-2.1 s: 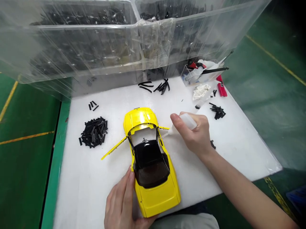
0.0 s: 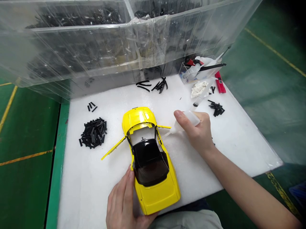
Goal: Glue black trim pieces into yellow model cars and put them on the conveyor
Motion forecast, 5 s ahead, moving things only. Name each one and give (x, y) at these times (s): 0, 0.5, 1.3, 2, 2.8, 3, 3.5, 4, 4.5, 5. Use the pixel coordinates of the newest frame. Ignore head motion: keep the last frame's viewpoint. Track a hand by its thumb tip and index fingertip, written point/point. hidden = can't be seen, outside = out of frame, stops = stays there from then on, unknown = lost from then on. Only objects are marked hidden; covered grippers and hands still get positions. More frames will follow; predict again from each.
white glue bottle: (188, 120) (191, 117) (115, 150) (112, 156) (113, 164) (114, 162) (147, 119) (171, 95) (175, 96) (175, 96)
left hand: (156, 196)/(131, 172) (155, 196)/(130, 173) (155, 201)/(133, 176) (153, 203)/(134, 175) (153, 201)/(135, 175) (152, 201)/(135, 175) (152, 203)/(134, 176) (156, 197)/(130, 175) (153, 194)/(127, 179) (148, 204)/(129, 180)
right hand: (174, 113)/(195, 130) (179, 107)/(193, 127) (108, 136)/(129, 157) (110, 143)/(125, 163) (112, 148)/(126, 172) (113, 147)/(129, 173) (151, 94)/(159, 123) (168, 98)/(170, 97) (226, 123)/(222, 123) (208, 131)/(210, 135)

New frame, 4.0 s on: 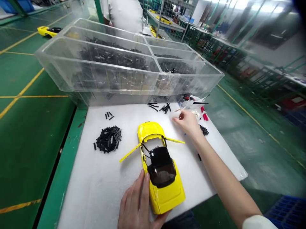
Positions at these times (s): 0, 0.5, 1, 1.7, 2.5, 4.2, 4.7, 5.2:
short black trim piece: hidden hidden (202, 150) (218, 181) (167, 148) (166, 149) hidden hidden
left hand: (165, 201)/(147, 175) (163, 197)/(150, 175) (160, 206)/(148, 178) (221, 186)/(223, 202) (134, 167)/(131, 157) unknown
right hand: (173, 118)/(174, 118) (214, 138)/(211, 138) (202, 145)/(203, 148) (226, 182)/(222, 181) (169, 150)/(165, 149) (174, 157)/(167, 156) (188, 148)/(182, 143) (179, 151)/(175, 155)

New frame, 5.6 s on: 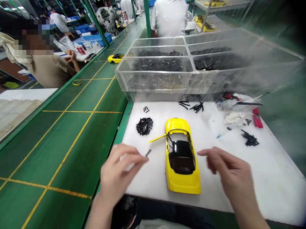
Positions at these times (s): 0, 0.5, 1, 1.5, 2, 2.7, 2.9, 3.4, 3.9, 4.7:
short black trim piece: (148, 153) (175, 176) (167, 160) (167, 152) (167, 146) (169, 144) (169, 144) (169, 144) (169, 144) hidden
left hand: (143, 154)/(144, 158) (165, 172)/(169, 163) (161, 161)/(164, 160) (160, 149)/(162, 150) (165, 148)/(167, 148) (168, 146)/(170, 144) (168, 146)/(170, 144) (169, 146)/(169, 145) (170, 147)/(170, 146) (169, 148)/(165, 144)
right hand: (205, 152)/(197, 157) (173, 170)/(177, 174) (177, 169)/(172, 167) (192, 166)/(186, 164) (191, 167)/(185, 165) (191, 167)/(185, 166) (191, 167)/(185, 166) (191, 167)/(184, 166) (193, 153)/(187, 154) (168, 140)/(164, 138)

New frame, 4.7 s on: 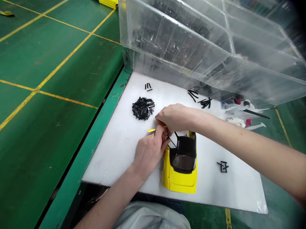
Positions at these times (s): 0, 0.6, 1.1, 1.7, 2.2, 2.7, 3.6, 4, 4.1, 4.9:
syringe with blue tip: (237, 133) (237, 133) (237, 133) (297, 227) (235, 190) (231, 188) (251, 200) (250, 197) (250, 197) (248, 193)
left hand: (167, 139)/(164, 135) (155, 136)/(155, 131) (173, 161)/(165, 146) (175, 161)/(168, 148) stops
right hand: (170, 131)/(164, 127) (227, 166)/(219, 166) (253, 163)/(243, 157) unknown

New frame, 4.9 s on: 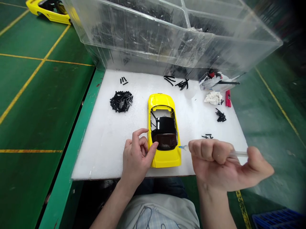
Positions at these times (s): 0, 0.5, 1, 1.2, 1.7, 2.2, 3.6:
syringe with blue tip: (219, 151) (227, 116) stops
curved black trim strip: hidden hidden (167, 76) (164, 82) (166, 178) (162, 150) (163, 151)
left hand: (154, 142)/(149, 133) (153, 140)/(147, 132) (154, 142)/(149, 133) (144, 141)/(145, 140) (162, 166)/(157, 181) (154, 145)/(149, 136) (154, 146)/(149, 138)
right hand: (265, 148)/(230, 162) (257, 90)/(250, 90) (167, 80)/(168, 82) (164, 93)/(163, 93) (177, 176)/(169, 178) (175, 152)/(166, 151) (179, 159)/(169, 151)

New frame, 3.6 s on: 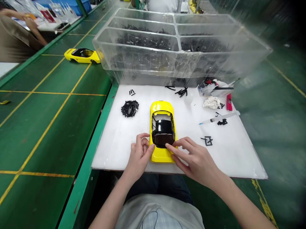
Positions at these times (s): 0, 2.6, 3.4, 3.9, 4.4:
yellow model car: (83, 56) (63, 52) (21, 137) (20, 114) (163, 124)
left hand: (153, 143)/(150, 137) (88, 54)/(89, 57) (8, 146)/(7, 148) (35, 119)/(11, 122) (168, 110)/(158, 107)

